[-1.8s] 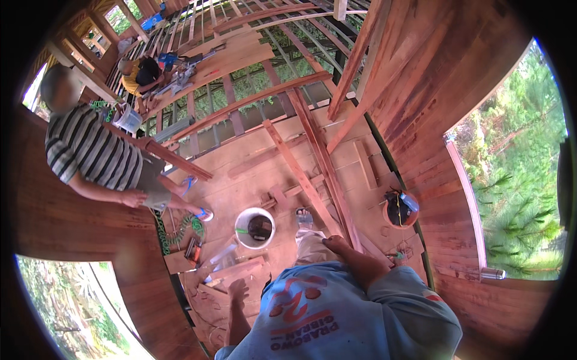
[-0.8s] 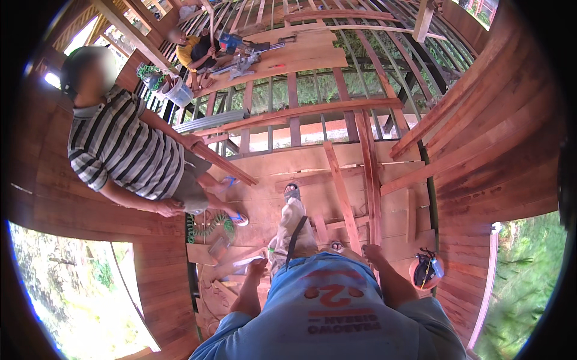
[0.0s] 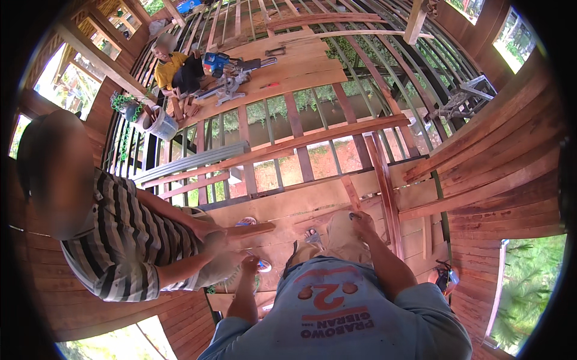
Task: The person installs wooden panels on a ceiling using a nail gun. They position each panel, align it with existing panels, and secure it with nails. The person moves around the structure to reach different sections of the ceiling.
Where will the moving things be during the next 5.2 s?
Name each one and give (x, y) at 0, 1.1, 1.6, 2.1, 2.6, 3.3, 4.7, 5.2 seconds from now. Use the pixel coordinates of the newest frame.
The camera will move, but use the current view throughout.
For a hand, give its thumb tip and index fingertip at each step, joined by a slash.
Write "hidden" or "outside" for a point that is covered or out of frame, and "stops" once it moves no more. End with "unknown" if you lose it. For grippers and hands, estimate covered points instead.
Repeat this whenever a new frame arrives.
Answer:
left hand: (259, 256)/(257, 257) (273, 189)/(270, 193) (279, 168)/(277, 172) (273, 139)/(272, 145) (261, 125)/(259, 129) (289, 90)/(288, 95) unknown
right hand: (353, 216)/(354, 215) (365, 163)/(363, 165) (372, 191)/(372, 195) (361, 159)/(359, 163) (352, 119)/(351, 122) (369, 99)/(370, 102) (332, 24)/(332, 27) (323, 21)/(325, 23)

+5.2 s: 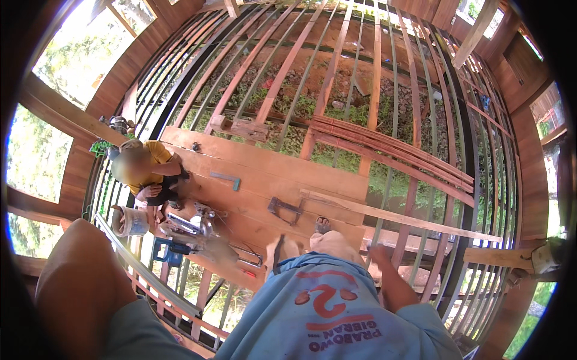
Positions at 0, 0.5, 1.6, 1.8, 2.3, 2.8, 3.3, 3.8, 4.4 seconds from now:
right hand: (369, 251)/(370, 253) (354, 192)/(351, 196) (342, 143)/(344, 145) (343, 116)/(341, 119) (322, 97)/(321, 101) (292, 60)/(292, 63) (292, 75)/(294, 78) (305, 32)/(305, 35) (312, 26)/(313, 29)

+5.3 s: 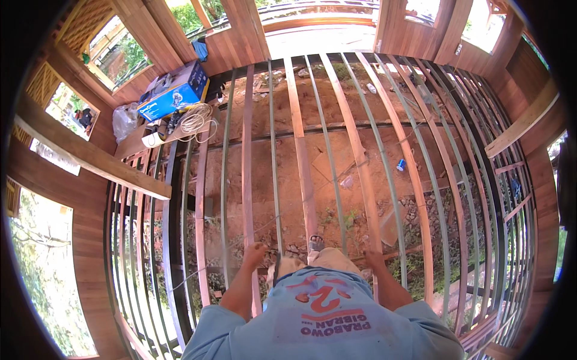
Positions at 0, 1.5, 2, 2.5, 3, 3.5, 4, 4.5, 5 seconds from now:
left hand: (266, 247)/(265, 247) (316, 99)/(314, 103) (321, 87)/(318, 92) (315, 47)/(313, 51) (305, 34)/(303, 38) (303, 37)/(302, 40) (306, 8)/(305, 10) (322, 15)/(321, 17) (348, 11)/(347, 13)
right hand: (365, 252)/(363, 256) (399, 128)/(397, 131) (381, 71)/(381, 73) (370, 61)/(370, 64) (354, 43)/(354, 45) (348, 33)/(347, 34) (345, 21)/(346, 25) (354, 35)/(355, 39) (379, 16)/(378, 18)

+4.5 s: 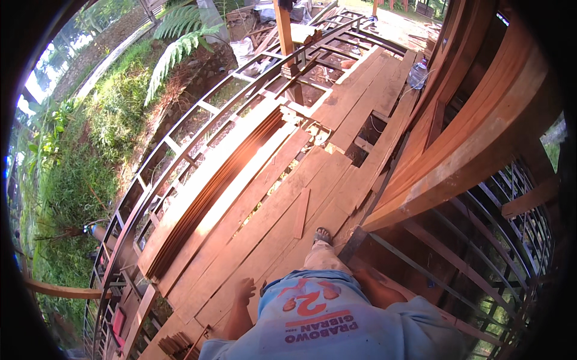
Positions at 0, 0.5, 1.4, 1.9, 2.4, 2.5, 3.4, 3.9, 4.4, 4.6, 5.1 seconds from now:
left hand: (252, 278)/(252, 279) (278, 196)/(276, 198) (297, 110)/(295, 114) (325, 83)/(323, 86) (332, 74)/(330, 77) (332, 73)/(329, 75) (370, 45)/(369, 46) (374, 39)/(372, 41) (387, 31)/(387, 32) (393, 32)/(392, 32) (395, 29)/(394, 30)
right hand: (346, 269)/(350, 273) (360, 170)/(358, 174) (357, 148)/(357, 155) (377, 109)/(376, 114) (383, 82)/(382, 84) (381, 90)/(382, 92) (401, 73)/(400, 77) (408, 57)/(407, 60) (417, 50)/(417, 53) (430, 46)/(433, 50) (443, 47)/(449, 51)

